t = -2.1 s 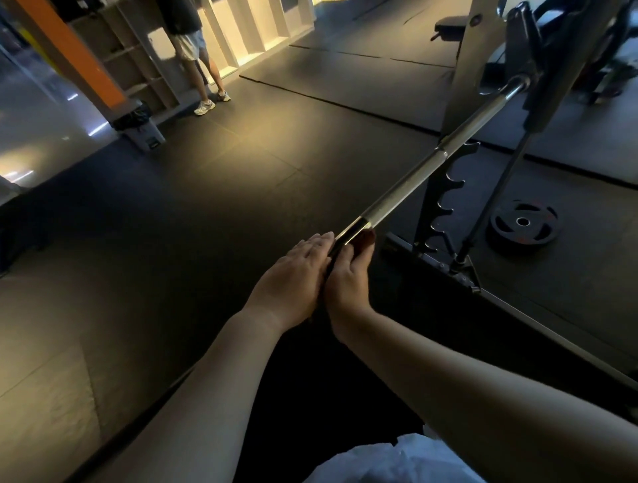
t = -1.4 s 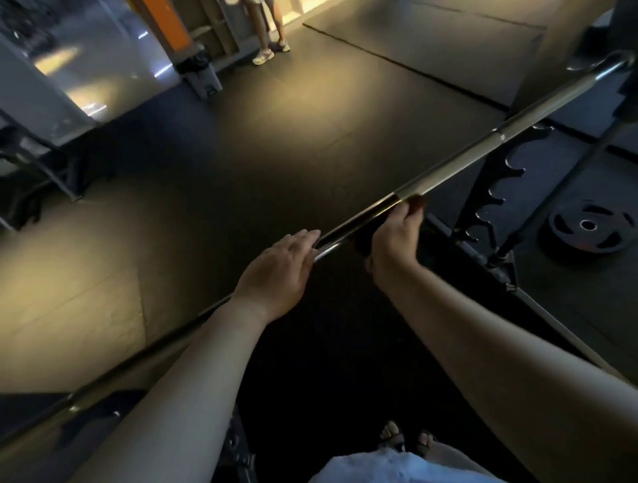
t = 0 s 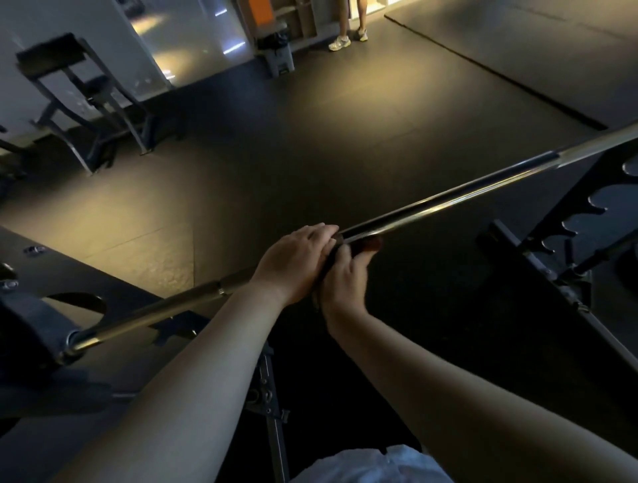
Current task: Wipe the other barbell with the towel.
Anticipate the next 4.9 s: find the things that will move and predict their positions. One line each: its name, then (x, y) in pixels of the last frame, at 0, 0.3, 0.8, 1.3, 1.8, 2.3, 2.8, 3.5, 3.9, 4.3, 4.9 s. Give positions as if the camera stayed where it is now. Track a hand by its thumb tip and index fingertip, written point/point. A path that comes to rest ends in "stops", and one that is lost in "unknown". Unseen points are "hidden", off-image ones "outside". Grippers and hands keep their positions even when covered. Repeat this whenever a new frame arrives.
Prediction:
dark red towel: (357, 249) (394, 233) (358, 253) (315, 233) (289, 249) (284, 264) (267, 263) (263, 266) (297, 260) (273, 270) (245, 279)
left hand: (330, 237)/(334, 226) (307, 247)/(313, 233) (278, 256)/(283, 245) (252, 264)/(257, 259) (253, 265)/(249, 256) (288, 274)/(241, 264) (261, 254)/(239, 293) (243, 281)/(227, 291) (301, 252)/(274, 267) (282, 266)/(258, 275) (256, 277)/(231, 290)
right hand: (350, 246)/(372, 234) (398, 232)/(421, 221) (352, 252)/(376, 237) (312, 244)/(320, 214) (300, 264)/(295, 230) (316, 281)/(281, 244) (317, 256)/(267, 238) (297, 239)/(278, 253) (308, 235)/(290, 242) (298, 255)/(263, 261) (279, 264)/(248, 271)

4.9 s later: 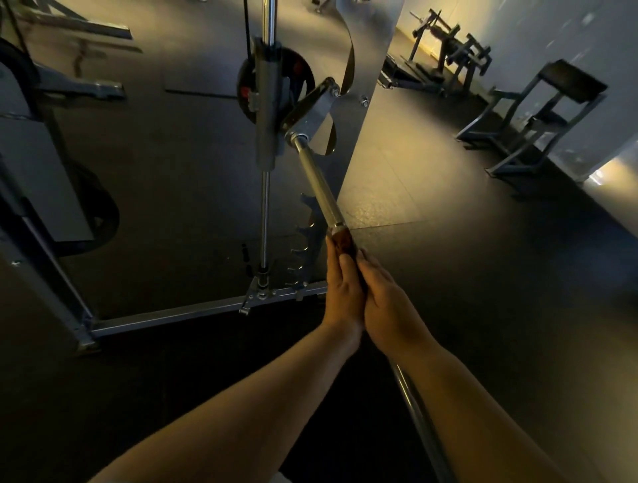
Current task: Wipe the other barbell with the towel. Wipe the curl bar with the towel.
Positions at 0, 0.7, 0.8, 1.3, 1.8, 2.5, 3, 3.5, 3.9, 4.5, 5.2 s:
dark red towel: (345, 245) (329, 202) (320, 180) (314, 155) (313, 151) (314, 155) (310, 146) (331, 183) (344, 216) (373, 287) (408, 405)
left hand: (347, 253)/(335, 234) (327, 204)/(325, 181) (316, 183)/(315, 169) (315, 156)/(309, 136) (312, 151)/(307, 139) (311, 155)/(307, 148) (311, 146)/(304, 135) (322, 174)/(313, 158) (339, 219)/(326, 197) (369, 292)/(353, 260) (422, 427)/(426, 389)
right hand: (358, 272)/(353, 246) (343, 242)/(341, 220) (348, 247)/(342, 220) (346, 245)/(340, 210) (346, 243)/(341, 210) (347, 248)/(342, 215) (347, 245)/(343, 214) (343, 242)/(342, 213) (354, 268)/(353, 235) (386, 329)/(377, 293) (401, 402)/(391, 375)

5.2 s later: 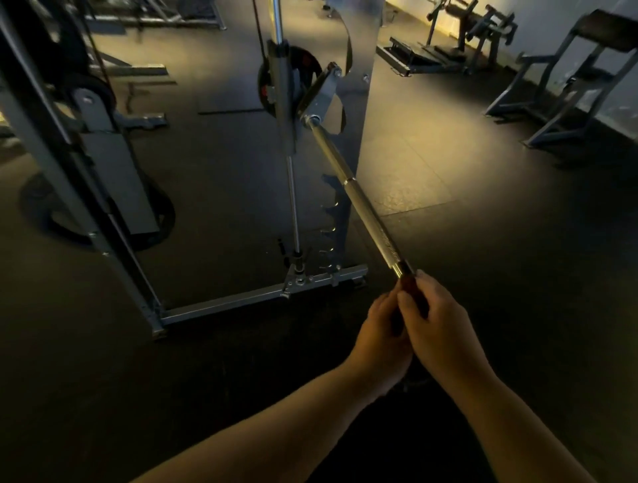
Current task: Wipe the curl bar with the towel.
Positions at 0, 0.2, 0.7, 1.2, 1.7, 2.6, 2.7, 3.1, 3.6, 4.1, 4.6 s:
dark red towel: (409, 297) (333, 299) (38, 339) outside outside outside outside outside outside outside outside
left hand: (421, 311)/(421, 282) (349, 321)/(331, 262) (4, 308)/(32, 295) outside outside outside outside outside outside outside outside
right hand: (402, 294)/(395, 279) (342, 285)/(342, 271) (36, 285)/(33, 290) outside outside outside outside outside outside outside outside

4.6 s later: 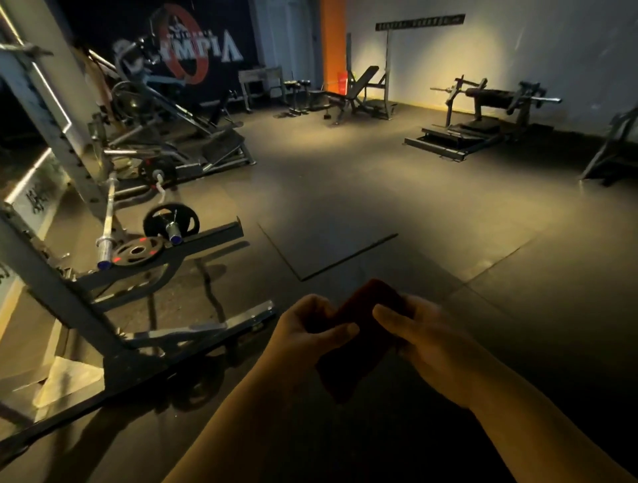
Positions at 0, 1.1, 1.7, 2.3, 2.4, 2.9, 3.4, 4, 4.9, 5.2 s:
dark red towel: (359, 337) (332, 163) (286, 137) (242, 146) (238, 146) (221, 150) (193, 174) (151, 190) (164, 204) (157, 198)
left hand: (353, 334)/(338, 321) (326, 159)/(330, 160) (285, 135)/(287, 140) (236, 143)/(236, 144) (231, 143)/(232, 145) (212, 149)/(216, 152) (182, 173)/(186, 176) (160, 192)/(156, 196) (163, 206)/(152, 208) (162, 204)/(154, 208)
right hand: (376, 314)/(369, 307) (338, 151)/(336, 154) (286, 136)/(283, 142) (244, 142)/(239, 146) (240, 143)/(236, 146) (218, 147)/(217, 150) (188, 171)/(187, 175) (158, 189)/(149, 190) (159, 202)/(159, 205) (164, 198)/(159, 199)

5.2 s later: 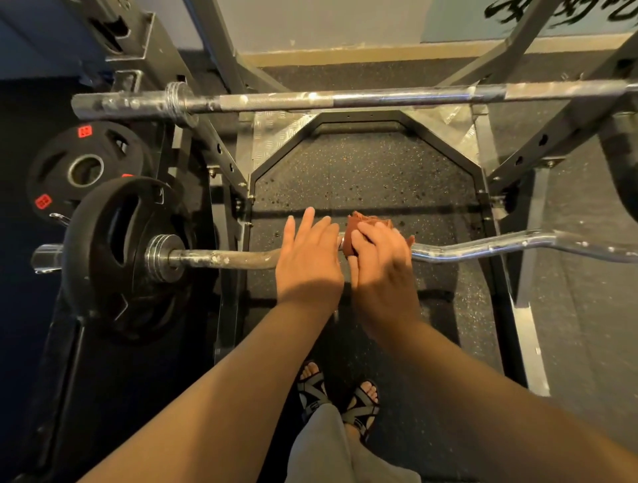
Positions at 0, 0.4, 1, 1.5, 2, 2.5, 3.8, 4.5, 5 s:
dark red towel: (364, 229) (368, 245) (359, 245) (352, 246) (351, 238) (348, 237) (371, 233) (347, 222) (344, 239)
left hand: (335, 241)/(332, 215) (330, 239)/(334, 219) (337, 243)/(332, 213) (339, 249)/(330, 215) (331, 246)/(326, 216) (329, 260)/(324, 227) (333, 246)/(330, 211) stops
right hand: (357, 254)/(361, 234) (374, 248)/(375, 230) (361, 238)/(361, 233) (356, 245)/(362, 219) (354, 247)/(360, 226) (354, 241)/(357, 234) (357, 274)/(369, 236) (344, 234)/(343, 229) (347, 249)/(347, 227)

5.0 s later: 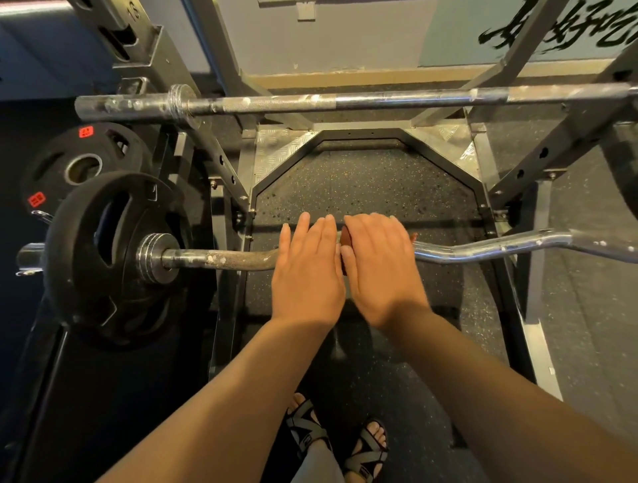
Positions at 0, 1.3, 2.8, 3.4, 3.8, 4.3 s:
dark red towel: (347, 237) (347, 239) (374, 243) (410, 238) (385, 269) (382, 271)
left hand: (336, 241)/(328, 209) (332, 244)/(326, 214) (350, 243)/(350, 215) (350, 246)/(347, 219) stops
right hand: (350, 247)/(350, 226) (349, 252)/(354, 223) (375, 242)/(377, 237) (417, 237)/(415, 239) (397, 236)/(403, 242) (397, 225)/(402, 242)

